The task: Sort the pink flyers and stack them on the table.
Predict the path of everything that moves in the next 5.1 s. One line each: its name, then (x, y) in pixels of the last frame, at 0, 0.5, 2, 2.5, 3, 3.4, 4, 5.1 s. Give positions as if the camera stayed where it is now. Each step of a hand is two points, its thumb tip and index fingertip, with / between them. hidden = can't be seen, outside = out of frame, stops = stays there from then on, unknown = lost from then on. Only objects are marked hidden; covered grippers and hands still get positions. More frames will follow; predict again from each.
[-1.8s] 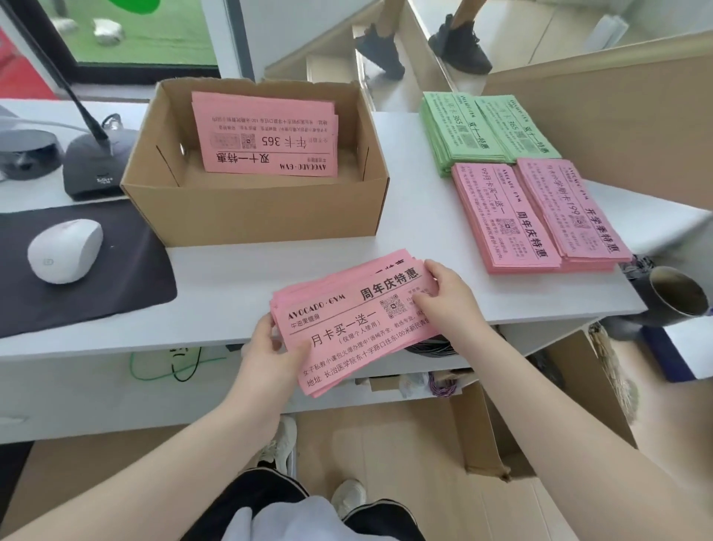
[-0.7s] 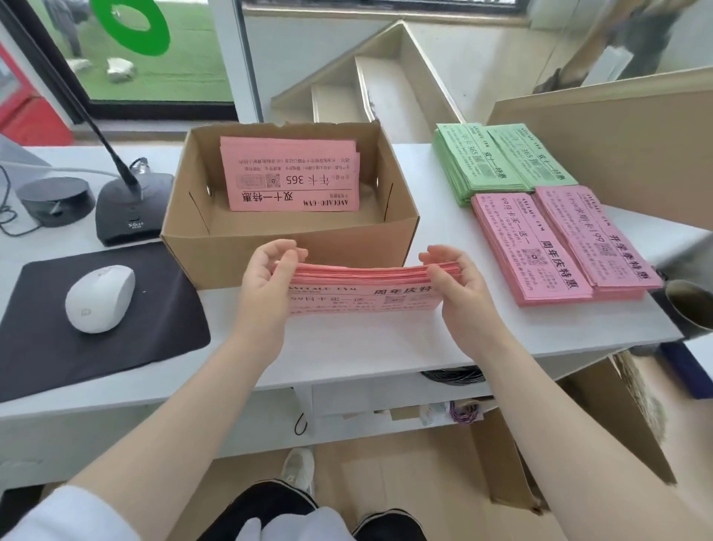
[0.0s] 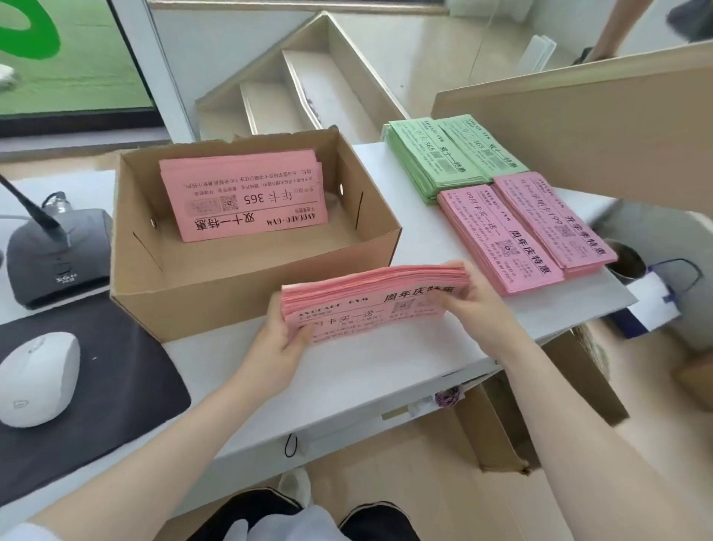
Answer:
stack of pink flyers (anniversary offer on top): (374, 303) (494, 278) (527, 229) (540, 226) (552, 211) stops
stack of pink flyers (365 offer on top): (245, 195) (245, 195) (245, 195) (245, 195) (245, 195) (264, 212) (270, 202) (371, 350)
left hand: (313, 321)/(315, 296) (453, 264)/(458, 242) (552, 208)/(533, 208) (540, 190)/(520, 177) (343, 150)/(350, 130) (217, 175)/(217, 141) (238, 179)/(224, 130) (354, 358)/(342, 316)
right hand: (427, 294)/(430, 274) (562, 267)/(574, 245) (577, 212)/(557, 204) (570, 183)/(559, 169) (367, 157)/(351, 154) (284, 177)/(311, 175) (285, 184)/(277, 163) (435, 327)/(432, 329)

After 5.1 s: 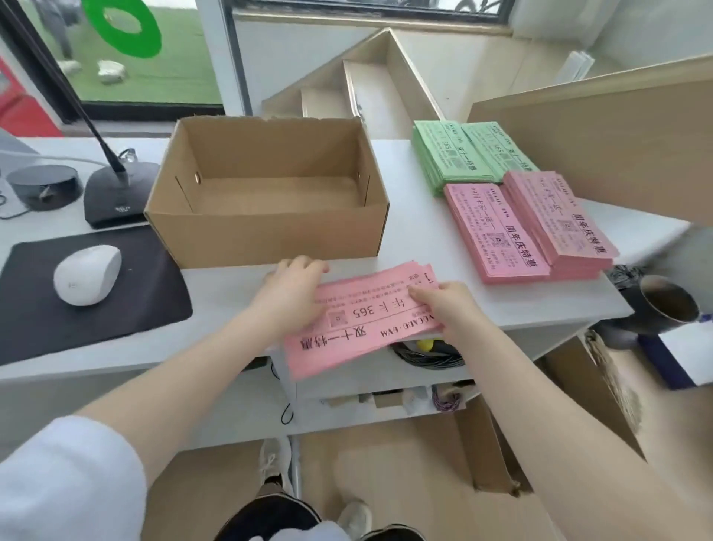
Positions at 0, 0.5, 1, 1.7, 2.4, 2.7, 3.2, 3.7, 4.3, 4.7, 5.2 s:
stack of pink flyers (365 offer on top): (359, 317) (369, 293) (374, 293) (371, 298) (378, 309) (387, 311) (410, 301) (407, 309) (394, 303) (384, 300) (375, 322)
left hand: (330, 304)/(328, 269) (305, 360)/(312, 317) (322, 295)/(316, 267) (373, 323)/(376, 324) (358, 313)/(346, 263) (310, 270)/(308, 249) (302, 251)/(327, 266) (297, 254)/(323, 265) (296, 252)/(312, 255) (299, 257)/(321, 256) (321, 305)/(324, 281)
right hand: (409, 293)/(408, 296) (381, 324)/(384, 270) (435, 270)/(417, 255) (418, 284)/(418, 309) (403, 273)/(387, 271) (355, 340)/(355, 302) (313, 271)/(359, 266) (368, 261)/(360, 256) (367, 255)/(367, 259) (407, 244)/(397, 242) (420, 293)/(426, 289)

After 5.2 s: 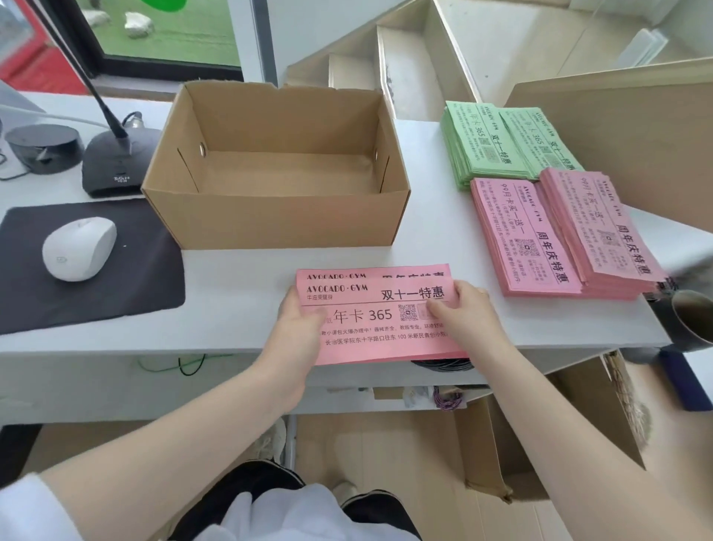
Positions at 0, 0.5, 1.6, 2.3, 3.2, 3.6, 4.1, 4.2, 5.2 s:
stack of pink flyers (365 offer on top): (381, 315) (374, 346) (369, 260) (539, 237) (539, 229) (535, 228) (527, 229) (526, 229) (536, 225)
left hand: (319, 306)/(326, 279) (314, 369)/(309, 352) (308, 268)/(311, 240) (475, 213)/(476, 201) (494, 196)/(516, 163) (503, 210)/(483, 186) (503, 202)/(494, 181) (518, 183)/(491, 165) (518, 233)/(488, 218)
right hand: (430, 299)/(438, 294) (444, 327)/(462, 317) (412, 271)/(426, 249) (572, 268)/(591, 258) (557, 267)/(558, 256) (552, 281)/(586, 248) (654, 206)/(638, 220) (633, 196)/(634, 195) (566, 279)/(576, 222)

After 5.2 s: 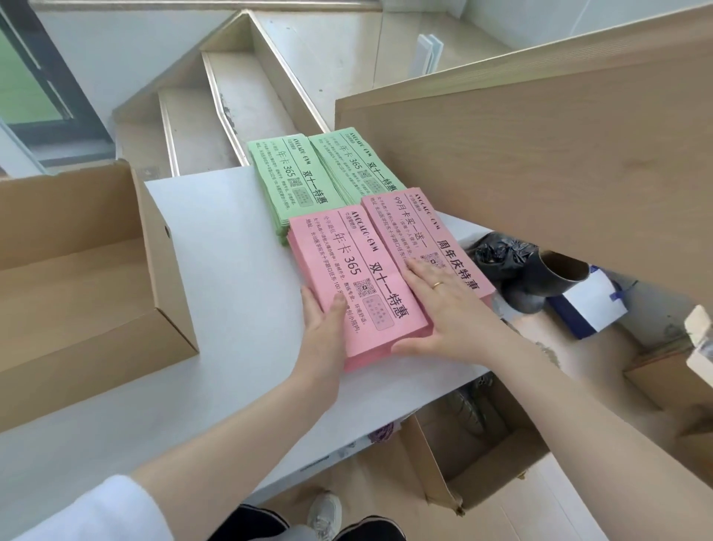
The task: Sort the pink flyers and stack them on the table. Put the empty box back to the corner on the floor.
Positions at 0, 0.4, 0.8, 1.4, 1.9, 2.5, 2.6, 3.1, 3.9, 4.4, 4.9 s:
shallow open cardboard box: (84, 284) (84, 284) (84, 284) (133, 295) (150, 291) (165, 278) (151, 296) outside hidden hidden hidden
left hand: (342, 293)/(314, 277) (343, 296)/(313, 272) (220, 289)/(238, 262) outside outside outside outside unknown
right hand: (393, 346)/(399, 261) (396, 327)/(401, 256) (258, 246)/(257, 250) (140, 235)/(170, 241) (159, 249)/(173, 270) (253, 339)/(271, 401) (273, 378)/(303, 438) outside unknown

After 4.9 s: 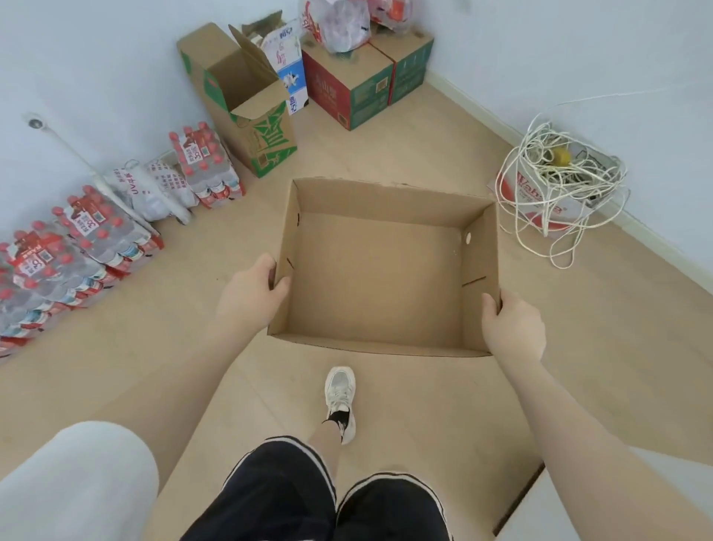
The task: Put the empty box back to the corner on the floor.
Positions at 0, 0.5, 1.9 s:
shallow open cardboard box: (384, 268) (387, 86) (362, 40)
left hand: (285, 274)/(268, 283) (315, 101)/(305, 107) (332, 52)/(329, 56)
right hand: (493, 296)/(502, 318) (464, 98)/(472, 102) (407, 30)/(401, 34)

